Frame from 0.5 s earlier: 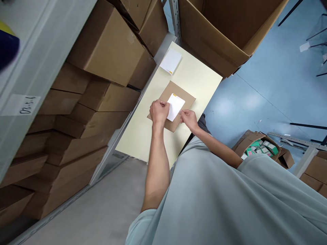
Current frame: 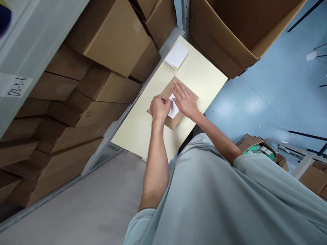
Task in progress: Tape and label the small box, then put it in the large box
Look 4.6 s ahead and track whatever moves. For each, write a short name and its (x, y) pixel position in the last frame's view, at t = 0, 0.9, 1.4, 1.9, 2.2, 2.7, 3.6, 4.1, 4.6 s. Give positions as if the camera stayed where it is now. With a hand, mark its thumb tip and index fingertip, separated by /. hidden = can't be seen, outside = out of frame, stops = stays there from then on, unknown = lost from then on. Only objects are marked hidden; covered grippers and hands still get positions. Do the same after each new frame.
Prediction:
white shipping label: (174, 105) (170, 105) (170, 106) (170, 100) stops
left hand: (168, 101)/(167, 102) (163, 110)/(163, 104) (162, 109)/(163, 103) (169, 108)/(159, 101) (169, 108)/(158, 104) (171, 110)/(159, 108) (148, 103)/(153, 102) (142, 101)/(151, 98) (147, 100)/(156, 106)
right hand: (173, 97)/(170, 90) (166, 110)/(168, 88) (169, 104)/(168, 87) (169, 103)/(166, 87) (169, 104)/(164, 88) (174, 98)/(165, 89) (181, 96)/(173, 83) stops

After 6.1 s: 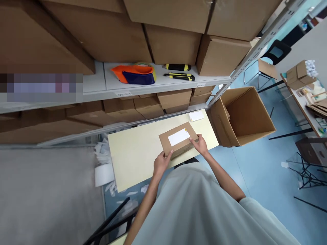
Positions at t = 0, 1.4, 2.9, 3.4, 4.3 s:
small cardboard box: (178, 140) (258, 113) (232, 108) (228, 108) (233, 107)
left hand: (172, 152)/(169, 154) (245, 114)/(240, 111) (222, 115)/(221, 112) (218, 120)/(218, 115) (228, 129)/(227, 127)
right hand: (190, 139)/(195, 136) (255, 124)/(253, 124) (230, 114)/(231, 117) (224, 113)/(228, 115) (226, 123)/(225, 124)

